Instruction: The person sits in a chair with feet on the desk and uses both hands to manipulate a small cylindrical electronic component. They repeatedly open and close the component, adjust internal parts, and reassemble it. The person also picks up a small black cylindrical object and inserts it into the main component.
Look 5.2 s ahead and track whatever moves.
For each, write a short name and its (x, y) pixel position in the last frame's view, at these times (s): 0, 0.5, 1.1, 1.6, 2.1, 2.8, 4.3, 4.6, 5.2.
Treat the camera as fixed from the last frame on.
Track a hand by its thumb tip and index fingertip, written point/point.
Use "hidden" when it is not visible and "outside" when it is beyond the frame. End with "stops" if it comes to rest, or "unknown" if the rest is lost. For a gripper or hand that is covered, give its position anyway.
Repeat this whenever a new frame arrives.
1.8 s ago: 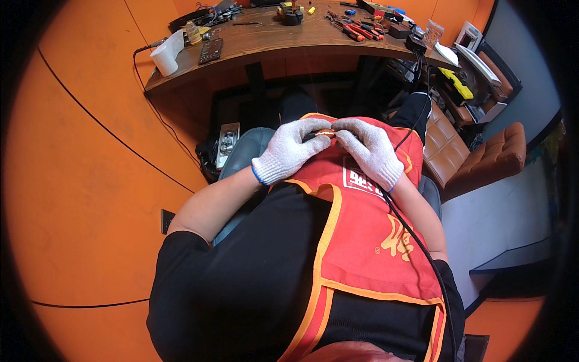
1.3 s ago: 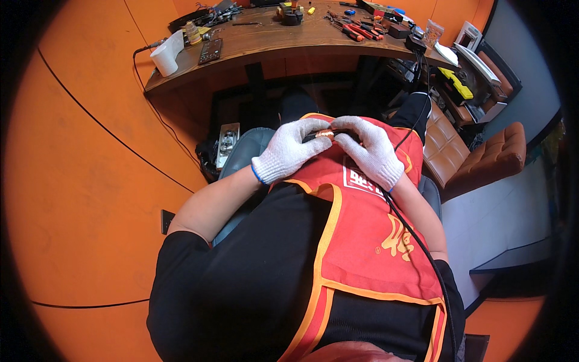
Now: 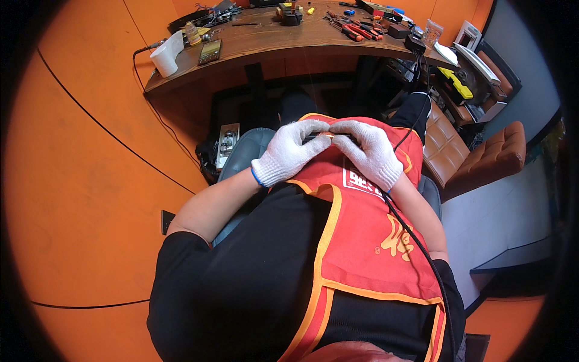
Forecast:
right hand: (338, 139)/(335, 129) (337, 139)/(335, 129) (337, 140)/(334, 129) (339, 136)/(335, 132) (338, 137)/(336, 125) (337, 138)/(334, 130) (338, 138)/(337, 134) (337, 139)/(334, 130) (343, 128)/(340, 125)

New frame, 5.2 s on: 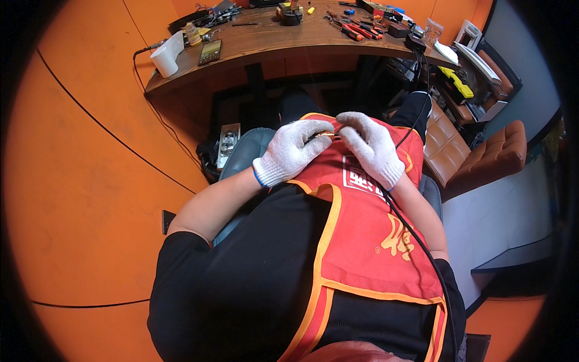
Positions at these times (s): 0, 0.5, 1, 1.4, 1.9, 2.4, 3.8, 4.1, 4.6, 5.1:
black rod with copper wire coil: (326, 135) (324, 134) (324, 133) (329, 131) (329, 135) (327, 137) (341, 135) (346, 135) (344, 137) (339, 132)
left hand: (326, 141)/(328, 129) (327, 141)/(327, 124) (324, 137)/(325, 124) (322, 132)/(326, 127) (326, 137)/(328, 129) (327, 144)/(330, 131) (338, 140)/(342, 133) (342, 140)/(346, 132) (341, 141)/(346, 139) (336, 141)/(346, 134)
right hand: (344, 128)/(341, 125) (341, 131)/(337, 134) (339, 138)/(337, 130) (340, 133)/(339, 123) (334, 141)/(335, 133) (339, 132)/(334, 135) (352, 135)/(352, 139) (357, 139)/(356, 142) (351, 144)/(354, 142) (348, 135)/(350, 131)

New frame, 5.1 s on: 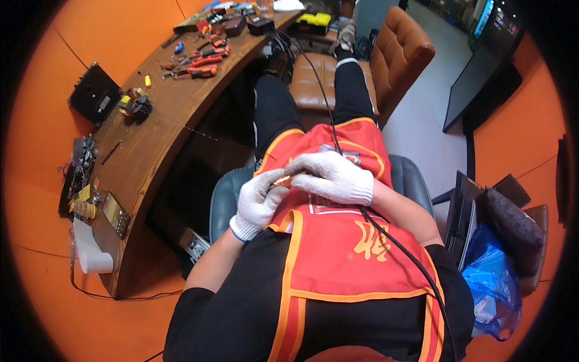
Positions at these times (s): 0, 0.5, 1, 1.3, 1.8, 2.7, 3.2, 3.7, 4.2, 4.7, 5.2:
black rod with copper wire coil: (282, 180) (269, 160) (306, 182) (294, 184) (288, 166) (305, 183) (309, 179) (307, 178) (313, 164) (312, 170) (295, 163)
left hand: (286, 188)/(285, 172) (272, 168)/(273, 155) (305, 193)/(306, 175) (294, 192)/(293, 174) (288, 175)/(288, 158) (306, 193)/(307, 171) (308, 191)/(308, 166) (312, 189)/(311, 166) (303, 177)/(305, 161) (303, 184)/(304, 158) (302, 178)/(300, 153)
right hand: (296, 181)/(290, 172) (287, 150)/(290, 163) (329, 184)/(325, 188) (331, 201)/(334, 189) (350, 181)/(350, 166) (327, 184)/(324, 177) (326, 172)/(319, 166) (321, 177)/(313, 164) (328, 160)/(318, 153) (324, 162)/(319, 154) (308, 190)/(310, 140)

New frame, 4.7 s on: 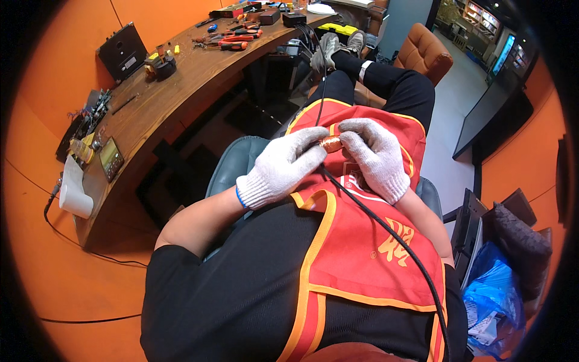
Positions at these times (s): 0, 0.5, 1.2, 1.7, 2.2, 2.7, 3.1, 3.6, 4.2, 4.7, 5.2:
black rod with copper wire coil: (330, 144) (316, 130) (351, 131) (348, 127) (336, 126) (334, 113) (337, 125) (314, 142) (316, 153) (311, 159) (305, 161)
left hand: (319, 156)/(324, 133) (321, 146)/(320, 126) (292, 158)/(298, 136) (136, 53)/(137, 67) (140, 52)/(150, 57) (124, 20)/(127, 21) (309, 144)/(314, 143) (310, 149)/(309, 154) (304, 163)/(303, 159) (313, 172)/(310, 158) (317, 171)/(310, 158)
right hand: (345, 135)/(340, 130) (325, 161)/(336, 103) (329, 159)/(350, 96) (331, 160)/(345, 93) (317, 161)/(335, 93) (318, 148)/(332, 78) (312, 152)/(338, 84) (336, 155)/(350, 102) (335, 151)/(326, 141) (333, 152)/(324, 145) (327, 153)/(318, 144)

